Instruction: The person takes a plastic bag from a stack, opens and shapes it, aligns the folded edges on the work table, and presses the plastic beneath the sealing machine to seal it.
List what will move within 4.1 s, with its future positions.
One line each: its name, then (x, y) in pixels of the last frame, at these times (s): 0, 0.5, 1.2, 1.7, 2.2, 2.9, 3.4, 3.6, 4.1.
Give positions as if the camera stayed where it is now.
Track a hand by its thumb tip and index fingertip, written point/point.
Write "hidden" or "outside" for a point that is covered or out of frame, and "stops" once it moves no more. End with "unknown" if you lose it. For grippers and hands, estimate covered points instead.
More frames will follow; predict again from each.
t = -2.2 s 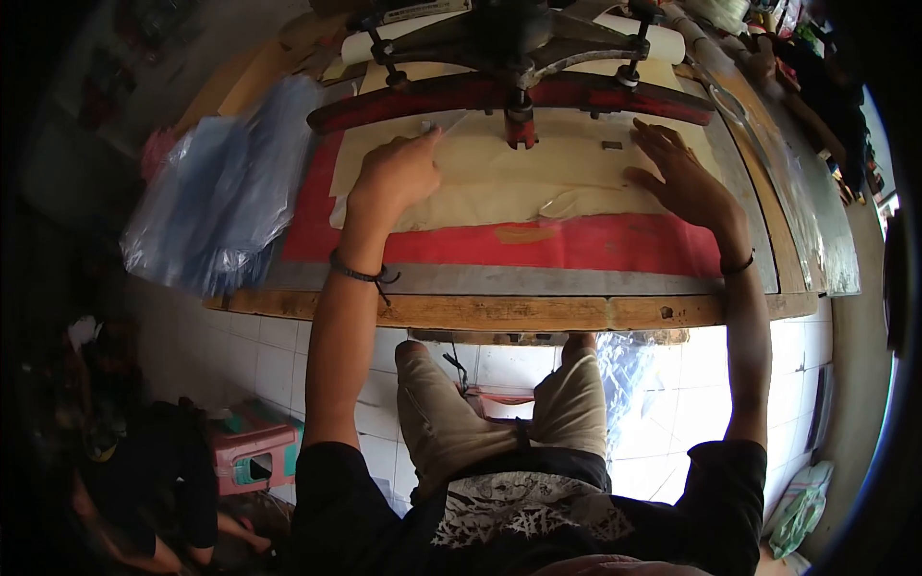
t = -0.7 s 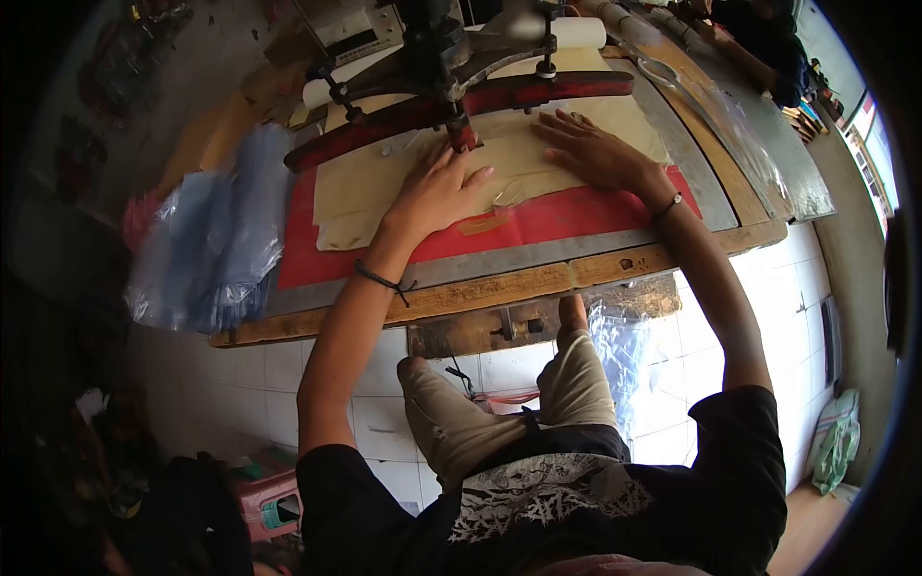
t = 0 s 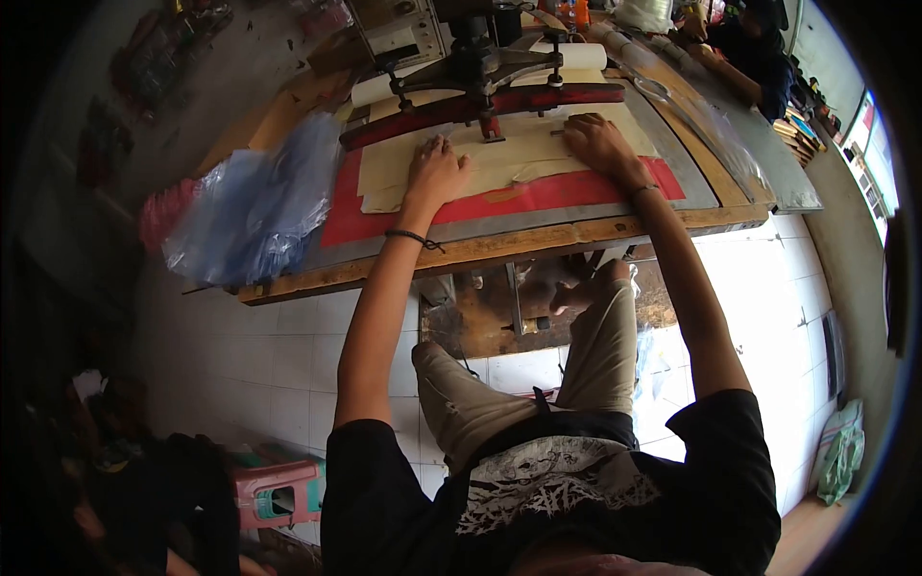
left hand: (466, 157)/(444, 139) (463, 157)/(449, 136) (466, 161)/(447, 144) (465, 165)/(450, 145) (451, 215)/(438, 190) stops
right hand: (568, 139)/(568, 125) (578, 133)/(570, 126) (589, 140)/(586, 144) (590, 142)/(588, 147) (626, 202)/(621, 197) (631, 210)/(627, 214) (636, 215)/(632, 217) (633, 213)/(628, 215) (631, 222)/(627, 220)

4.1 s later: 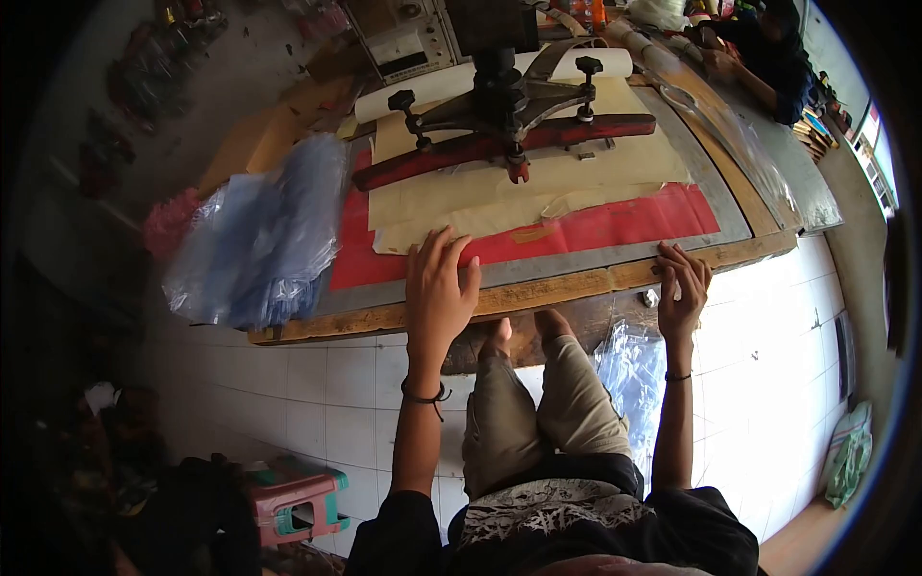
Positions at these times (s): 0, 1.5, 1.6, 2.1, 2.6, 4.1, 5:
clear plastic strip: (483, 166) (472, 170) (471, 170) (463, 161) (476, 161) (476, 161) (542, 205)
left hand: (474, 260)/(466, 237) (460, 205)/(458, 174) (460, 206)/(457, 175) (455, 198)/(455, 176) (457, 204)/(467, 197) (557, 210)/(556, 157) (470, 191)/(471, 190)
right hand: (667, 266)/(662, 261) (616, 169)/(605, 150) (614, 169)/(602, 152) (617, 170)/(611, 151) (654, 162)/(648, 155) (560, 197)/(557, 185) (597, 175)/(594, 172)

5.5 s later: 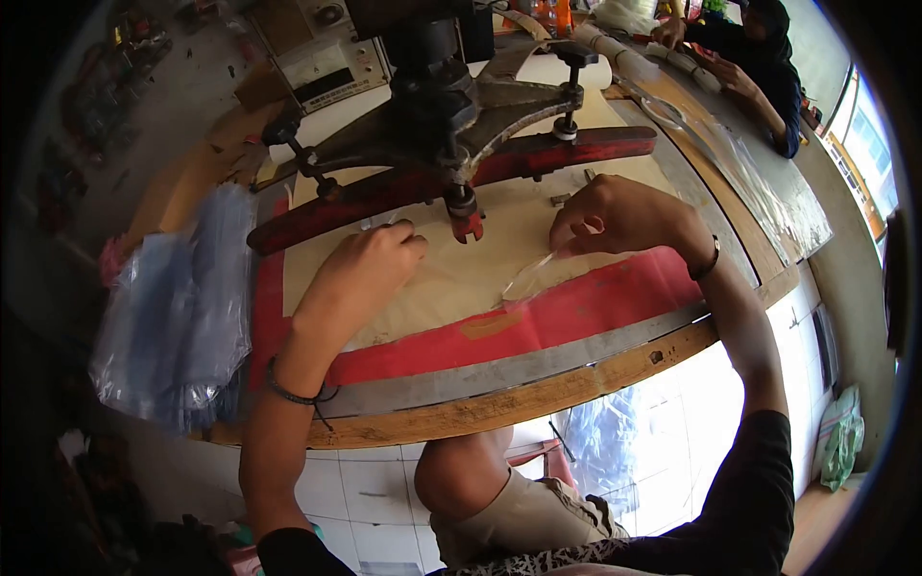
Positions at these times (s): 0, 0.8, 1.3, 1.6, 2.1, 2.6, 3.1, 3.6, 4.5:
clear plastic strip: (497, 288) (493, 272) (499, 260) (507, 256) (517, 247) (508, 256) (492, 253) (514, 227) (514, 235)
left hand: (405, 260)/(407, 256) (406, 257)/(408, 251) (422, 259)/(427, 248) (420, 262)/(426, 256) (435, 260)/(435, 256) (442, 265)/(443, 256) (439, 263)/(437, 250) (425, 258)/(427, 253) (437, 245)/(438, 241)
right hand: (567, 245)/(561, 245) (571, 238)/(561, 230) (559, 238)/(562, 226) (562, 246)/(563, 236) (560, 240)/(556, 229) (542, 239)/(542, 227) (542, 242)/(544, 233) (576, 212)/(563, 202) (562, 214)/(568, 212)

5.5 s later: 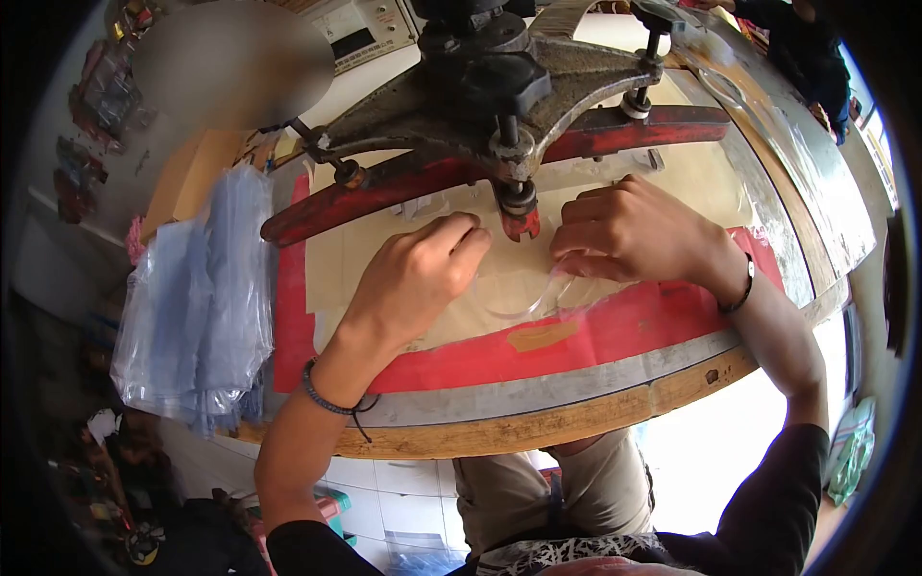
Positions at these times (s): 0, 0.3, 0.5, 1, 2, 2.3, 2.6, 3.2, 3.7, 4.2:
clear plastic strip: (516, 312) (520, 294) (530, 283) (529, 251) (556, 225) (551, 249) (548, 249) (544, 244) (548, 235) (556, 229)
left hand: (462, 252)/(476, 237) (459, 239)/(471, 225) (460, 248)/(474, 234) (462, 240)/(474, 223) (463, 246)/(477, 217) (473, 234)/(474, 220) (476, 227)/(472, 218) (465, 226)/(466, 215) stops
right hand: (569, 268)/(570, 250) (570, 262)/(565, 241) (575, 257)/(564, 232) (580, 243)/(589, 220) (632, 215)/(620, 202) (628, 225)/(616, 214) (620, 230)/(614, 220) (613, 224)/(610, 215) (618, 215)/(612, 205) (625, 211)/(619, 203)

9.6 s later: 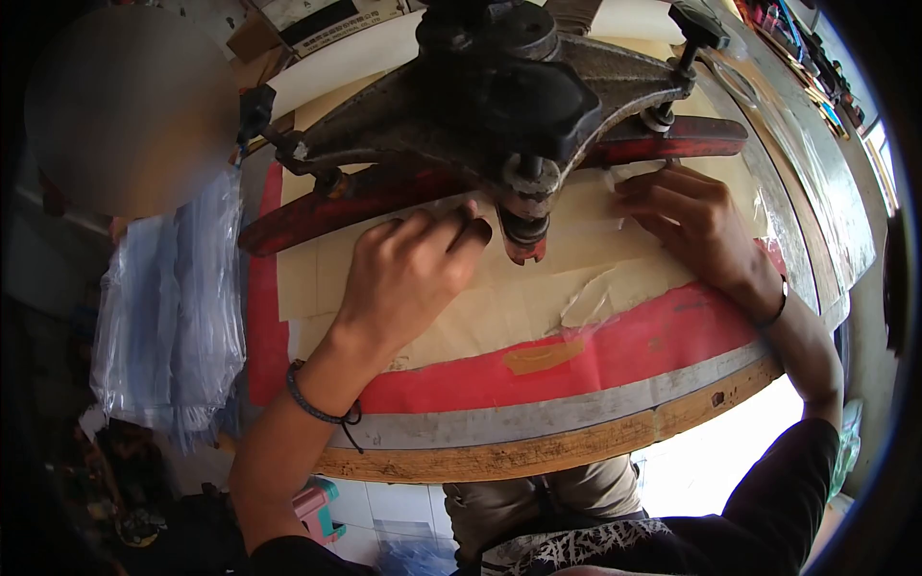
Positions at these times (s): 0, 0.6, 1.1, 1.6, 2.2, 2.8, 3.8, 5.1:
clear plastic strip: (565, 226) (564, 227) (563, 225) (563, 224) (565, 236) (561, 246) stops
left hand: (454, 239)/(469, 223) (456, 238)/(470, 224) (457, 236)/(469, 225) (455, 238)/(470, 223) (454, 248)/(464, 242) (495, 500)/(461, 468) (507, 463)/(500, 451) unknown
right hand: (641, 215)/(629, 207) (640, 214)/(630, 203) (638, 211)/(630, 203) (637, 210)/(629, 201) (652, 225)/(636, 220) (546, 464)/(534, 447) (562, 464)/(548, 449) (564, 463)/(553, 444)

